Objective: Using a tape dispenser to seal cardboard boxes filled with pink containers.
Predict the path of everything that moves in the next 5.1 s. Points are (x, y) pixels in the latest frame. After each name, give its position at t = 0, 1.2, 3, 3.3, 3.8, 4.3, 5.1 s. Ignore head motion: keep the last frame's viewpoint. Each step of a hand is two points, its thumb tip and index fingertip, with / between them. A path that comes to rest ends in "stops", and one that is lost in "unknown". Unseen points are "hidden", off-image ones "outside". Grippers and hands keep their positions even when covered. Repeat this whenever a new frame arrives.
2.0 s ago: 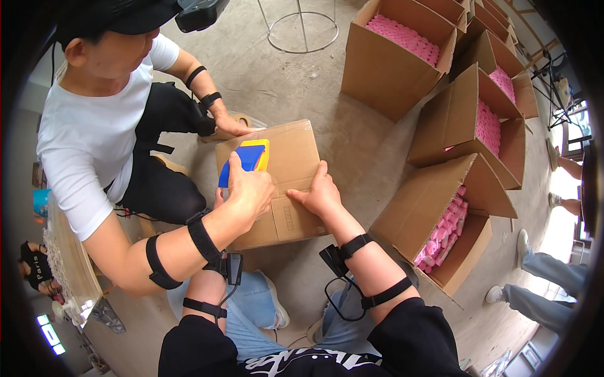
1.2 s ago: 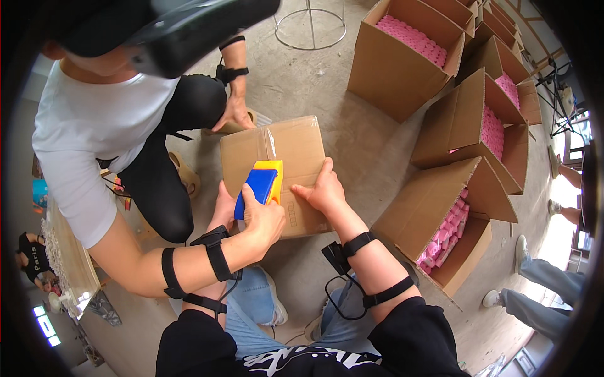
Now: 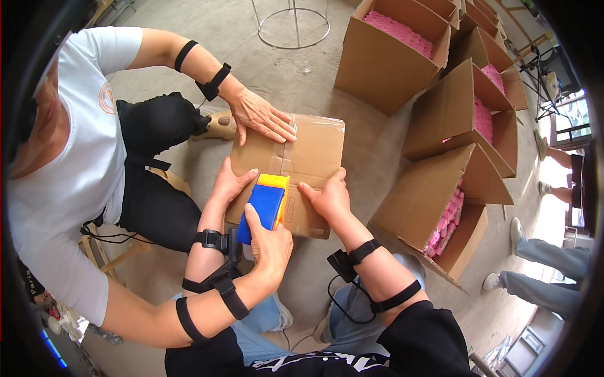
taped cardboard box: (288, 175) (288, 173) (285, 172) (283, 174) (274, 172) (281, 164) (281, 164)
left hand: (254, 262)/(254, 238) (268, 213)/(266, 206) (287, 209)/(278, 178) (286, 210)/(279, 180) (286, 244)/(280, 202) (327, 257)/(316, 222) (320, 330)/(297, 296)
right hand: (300, 186)/(334, 173) (300, 187)/(343, 166) (291, 182)/(288, 158) (280, 143)/(284, 124) (269, 108)/(284, 119) (374, 261)/(371, 258) (414, 321)/(414, 315)

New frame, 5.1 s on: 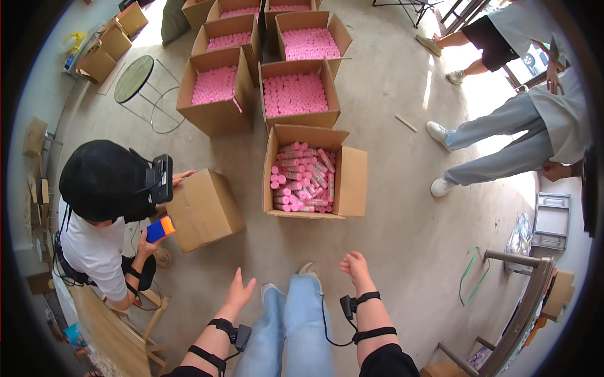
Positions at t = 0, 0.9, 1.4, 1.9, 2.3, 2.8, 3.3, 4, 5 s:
open box of loose pink containers: (307, 174) (305, 175) (287, 225) (250, 273) (248, 265) (195, 191) stops
cardboard box packed with pink containers: (215, 90) (215, 90) (215, 90) (215, 90) (215, 90) (215, 90) (215, 90) (255, 74) (235, 102)
left hand: (255, 279)/(237, 266) (265, 197)/(260, 199) (248, 248)/(243, 250) (208, 293)/(205, 294) (218, 281)/(203, 268) (246, 205)/(230, 201) (223, 134)/(219, 142) (202, 139)/(203, 144) (217, 98)/(208, 104)
right hand: (345, 254)/(349, 250) (359, 198)/(359, 200) (331, 248)/(338, 252) (283, 312)/(284, 308) (344, 256)/(342, 255) (392, 195)/(392, 199) (307, 107)/(307, 113) (242, 96)/(253, 96) (245, 109)/(264, 105)

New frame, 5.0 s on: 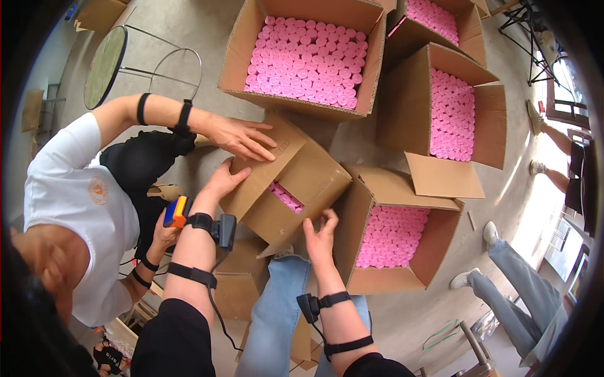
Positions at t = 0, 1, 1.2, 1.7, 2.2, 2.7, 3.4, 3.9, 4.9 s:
cardboard box packed with pink containers: (283, 184) (241, 206) (243, 203) stops
left hand: (251, 170)/(234, 158) (230, 221)/(215, 215) (236, 221)/(217, 218) (238, 216)/(214, 192) (244, 206)/(232, 187) (249, 207)/(232, 186) (247, 208)/(239, 188) stops
right hand: (300, 222)/(328, 207) (256, 213)/(291, 184) (259, 212)/(296, 187) (247, 204)/(260, 172) (240, 200)/(240, 177) (240, 197)/(236, 176) (248, 202)/(248, 177) (253, 200)/(251, 177) (256, 212)/(259, 186)

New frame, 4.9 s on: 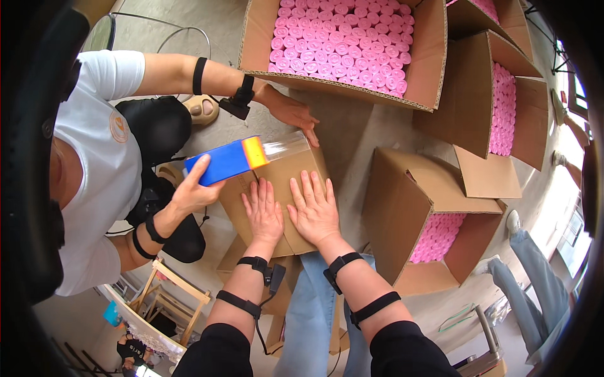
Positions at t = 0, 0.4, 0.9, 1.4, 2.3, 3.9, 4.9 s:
left hand: (278, 204)/(269, 181) (278, 204)/(270, 181) (281, 204)/(272, 181) (281, 204)/(274, 181) (287, 203)/(278, 182) (291, 204)/(281, 182) unknown

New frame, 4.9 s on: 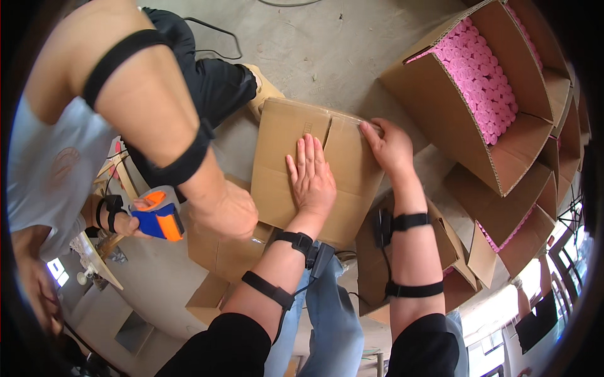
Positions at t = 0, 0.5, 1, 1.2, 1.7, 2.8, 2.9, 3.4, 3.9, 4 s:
cardboard box packed with pink containers: (316, 172) (314, 172) (315, 173) (307, 176) (304, 175) (315, 182) (314, 182) (318, 179) stops
right hand: (359, 125)/(375, 119) (360, 139)/(371, 135) (380, 190)/(383, 189) (350, 172)/(367, 147) (260, 181)/(258, 151) (354, 151)/(374, 148) (347, 146)/(362, 139) (258, 171)/(267, 168) (336, 148)/(358, 127) (335, 147)/(357, 127)

